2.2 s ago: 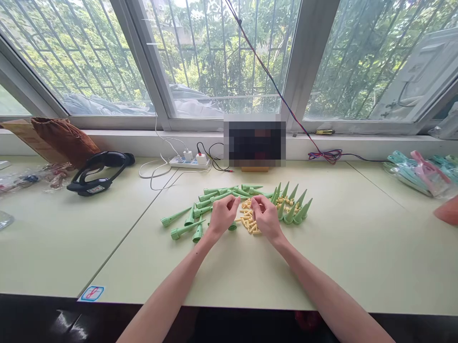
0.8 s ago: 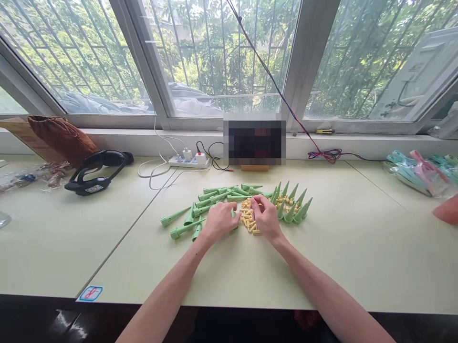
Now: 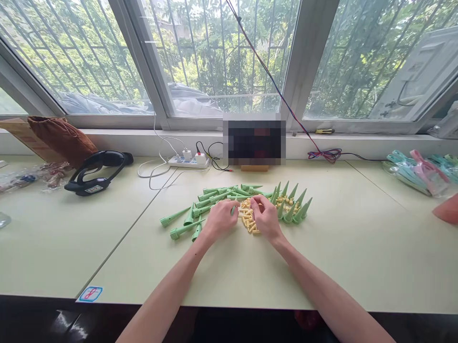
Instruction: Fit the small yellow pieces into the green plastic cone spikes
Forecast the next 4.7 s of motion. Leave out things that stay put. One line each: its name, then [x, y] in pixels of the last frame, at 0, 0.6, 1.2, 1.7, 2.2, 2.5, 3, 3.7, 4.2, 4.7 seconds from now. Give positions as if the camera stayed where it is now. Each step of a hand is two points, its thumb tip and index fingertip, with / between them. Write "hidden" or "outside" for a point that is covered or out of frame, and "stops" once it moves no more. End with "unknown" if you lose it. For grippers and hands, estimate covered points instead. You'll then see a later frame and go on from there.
green plastic cone spike: [233, 211] [234, 201] stops
left hand: [236, 208]/[241, 208] [235, 198]/[240, 197] [238, 198]/[242, 198] [241, 199]/[243, 197] [241, 199]/[242, 202] [241, 199]/[241, 204] stops
right hand: [252, 200]/[250, 204] [249, 202]/[246, 205] [247, 203]/[245, 206] [245, 205]/[243, 206] [244, 207]/[242, 206] [243, 208]/[241, 207] [243, 207]/[242, 207] [242, 207]/[241, 210] [243, 205]/[244, 214] [243, 205]/[243, 213]

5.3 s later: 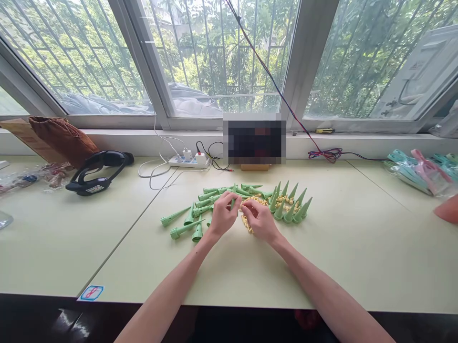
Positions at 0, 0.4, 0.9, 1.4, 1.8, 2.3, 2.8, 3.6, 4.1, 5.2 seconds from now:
right hand: [242, 207]/[240, 210] [242, 207]/[240, 208] [242, 207]/[240, 211] [240, 209]/[239, 209] [241, 207]/[240, 212] [242, 205]/[247, 219] [241, 208]/[241, 211] [243, 205]/[251, 221] [242, 207]/[242, 210] [244, 205]/[252, 219]

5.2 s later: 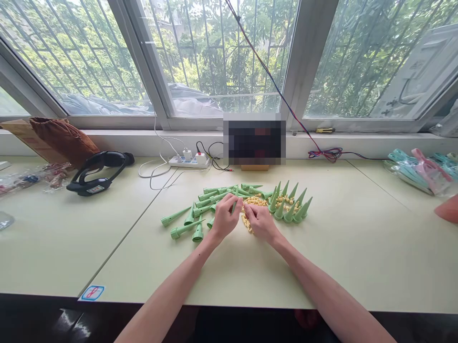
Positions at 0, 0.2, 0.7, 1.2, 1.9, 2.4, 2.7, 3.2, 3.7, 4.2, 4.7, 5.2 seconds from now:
right hand: [244, 205]/[252, 219] [244, 205]/[248, 217] [242, 211]/[243, 214] [243, 209]/[246, 218] [243, 206]/[248, 219] stops

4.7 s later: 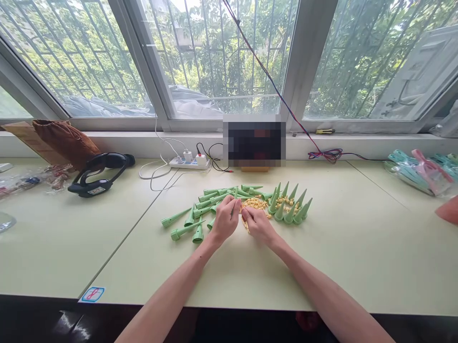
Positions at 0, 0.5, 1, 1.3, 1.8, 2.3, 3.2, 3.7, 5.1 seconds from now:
green plastic cone spike: [235, 204] [235, 203] [236, 204] [236, 203] [238, 203] [244, 203] [238, 203] stops
left hand: [239, 201]/[241, 212] [237, 202]/[240, 212] [237, 202]/[241, 212] [237, 203]/[241, 212] [235, 197]/[240, 191] [243, 199]/[246, 200] [240, 197]/[242, 196] [246, 203]/[245, 205] [245, 203]/[244, 206]

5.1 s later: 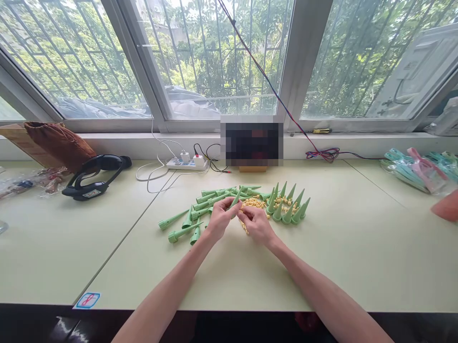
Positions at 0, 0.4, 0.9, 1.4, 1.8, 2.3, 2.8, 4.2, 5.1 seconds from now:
green plastic cone spike: [235, 202] [235, 202] [237, 202] [241, 203] [240, 203] [240, 203] [241, 204] [263, 180] [266, 186]
left hand: [243, 204]/[242, 207] [243, 202]/[244, 203] [240, 199]/[244, 199] [242, 201]/[248, 201] [243, 202]/[244, 207] [243, 203]/[241, 213] [244, 203]/[241, 213] [269, 178]/[264, 181] [265, 191]/[263, 193]
right hand: [237, 211]/[243, 223] [237, 210]/[247, 222] [241, 207]/[248, 216] [239, 214]/[247, 221] [240, 212]/[243, 217] [242, 213]/[247, 220] [242, 213]/[248, 221] [238, 224]/[238, 230] [236, 226]/[240, 236]

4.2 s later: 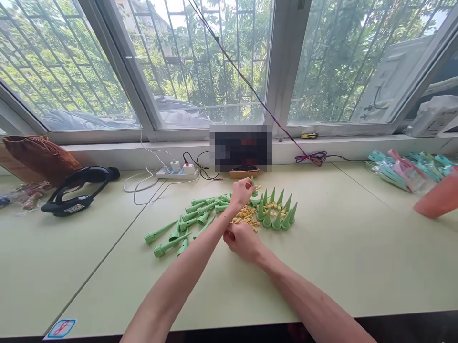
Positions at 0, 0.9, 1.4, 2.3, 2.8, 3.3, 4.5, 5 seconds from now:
green plastic cone spike: [254, 202] [254, 203] [253, 203] [230, 202] [228, 207] [219, 204] stops
left hand: [259, 185]/[255, 188] [257, 198]/[255, 200] [255, 206]/[253, 207] [231, 212]/[228, 209] [236, 217]/[237, 213] [228, 211]/[229, 211] stops
right hand: [229, 234]/[229, 240] [228, 236]/[231, 246] [227, 240]/[232, 248] [234, 220]/[237, 230] [240, 215]/[233, 213] [234, 229]/[232, 229] [234, 229]/[228, 232] [233, 224]/[228, 228]

